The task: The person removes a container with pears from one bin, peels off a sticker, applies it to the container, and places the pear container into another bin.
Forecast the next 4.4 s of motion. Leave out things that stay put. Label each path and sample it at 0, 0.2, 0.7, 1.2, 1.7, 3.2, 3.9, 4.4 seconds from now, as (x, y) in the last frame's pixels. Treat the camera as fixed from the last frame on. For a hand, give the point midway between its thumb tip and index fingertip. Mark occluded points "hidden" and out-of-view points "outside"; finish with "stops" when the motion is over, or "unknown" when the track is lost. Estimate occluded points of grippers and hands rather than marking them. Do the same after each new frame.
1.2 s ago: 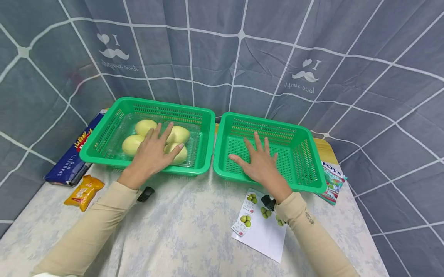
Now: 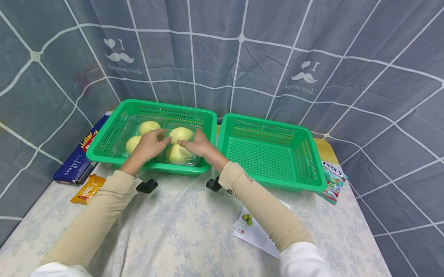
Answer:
clear plastic container with two pears: (180, 145) (181, 145) (181, 145) (181, 144) (180, 145) (183, 135) (190, 140) (197, 162)
left hand: (167, 134) (167, 133) (168, 133) (168, 132) (168, 132) (164, 121) (167, 123) (173, 143)

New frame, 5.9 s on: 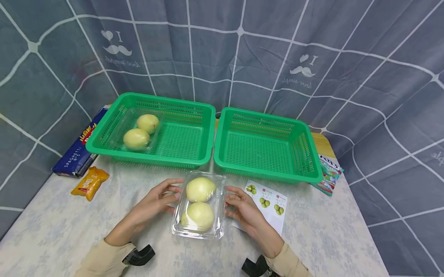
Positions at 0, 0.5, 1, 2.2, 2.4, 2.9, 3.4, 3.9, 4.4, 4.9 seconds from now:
white pear label sticker: (241, 216) (241, 216) (241, 216) (241, 215) (241, 214) (241, 215) (242, 217) (243, 217) (240, 216) (238, 206)
right hand: (223, 193) (230, 185) (248, 185) (243, 207) (243, 208) (242, 210) (244, 211) (245, 209) (243, 209) (244, 199)

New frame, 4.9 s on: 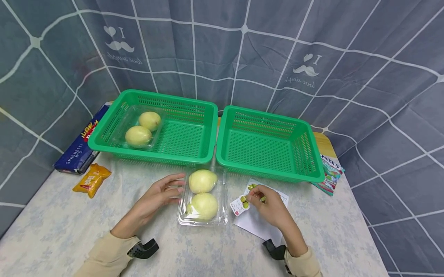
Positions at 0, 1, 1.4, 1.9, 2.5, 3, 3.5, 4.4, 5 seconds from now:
white pear label sticker: (241, 205) (207, 191) stops
left hand: (181, 183) (197, 186) (195, 186) (197, 187) (193, 185) (191, 184) (185, 181) (179, 183) (180, 183)
right hand: (246, 198) (216, 189) (215, 187) (214, 188) (214, 185) (218, 186) (223, 182) (227, 185) (225, 189)

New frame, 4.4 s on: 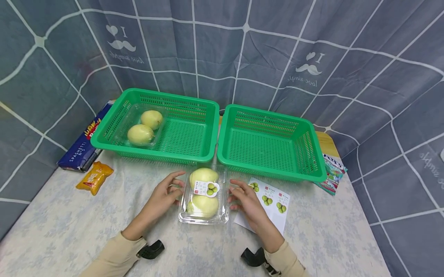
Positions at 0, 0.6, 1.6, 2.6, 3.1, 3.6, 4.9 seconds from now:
clear plastic container with two pears: (204, 195) (204, 195) (209, 196) (217, 185) (225, 168) (233, 153) (246, 136)
white pear label sticker: (206, 189) (206, 189) (212, 190) (219, 181) (228, 163) (235, 148) (249, 130)
left hand: (180, 181) (181, 182) (185, 181) (191, 168) (201, 152) (208, 140) (225, 124)
right hand: (228, 184) (225, 188) (232, 190) (244, 179) (250, 165) (257, 147) (267, 129)

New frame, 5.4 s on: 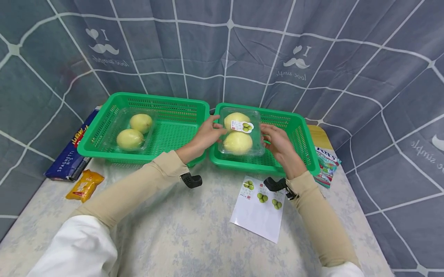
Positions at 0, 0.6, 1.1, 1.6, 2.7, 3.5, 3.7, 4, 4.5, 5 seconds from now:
clear plastic container with two pears: (240, 133) (243, 135) (242, 141) (241, 143) (236, 143) stops
clear plastic container with two pears: (135, 132) (135, 132) (135, 132) (135, 132) (135, 132) (135, 132) (135, 132) (134, 133) (138, 133) (145, 133)
white pear label sticker: (242, 126) (245, 130) (247, 136) (244, 138) (239, 138) stops
left hand: (221, 122) (230, 125) (233, 129) (233, 129) (232, 127) (142, 106) (116, 107) (113, 113) (118, 114) (122, 114)
right hand: (258, 126) (260, 131) (259, 139) (258, 140) (252, 138) (253, 140) (254, 138) (249, 133) (216, 127) (193, 126)

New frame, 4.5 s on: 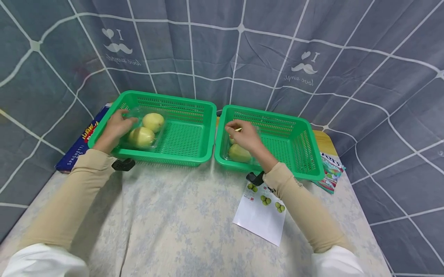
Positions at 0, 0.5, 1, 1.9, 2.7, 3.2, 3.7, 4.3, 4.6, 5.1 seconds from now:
clear plastic container with two pears: (147, 130) (154, 131) (165, 132) (177, 134) (178, 134) (178, 133) (177, 134) (175, 135) (175, 133) (176, 128)
left hand: (129, 111) (133, 112) (143, 113) (155, 116) (156, 117) (155, 118) (156, 118) (154, 118) (153, 116) (152, 114)
right hand: (223, 127) (201, 125) (185, 127) (188, 126) (188, 126) (186, 127) (185, 127) (184, 128) (185, 126) (189, 121)

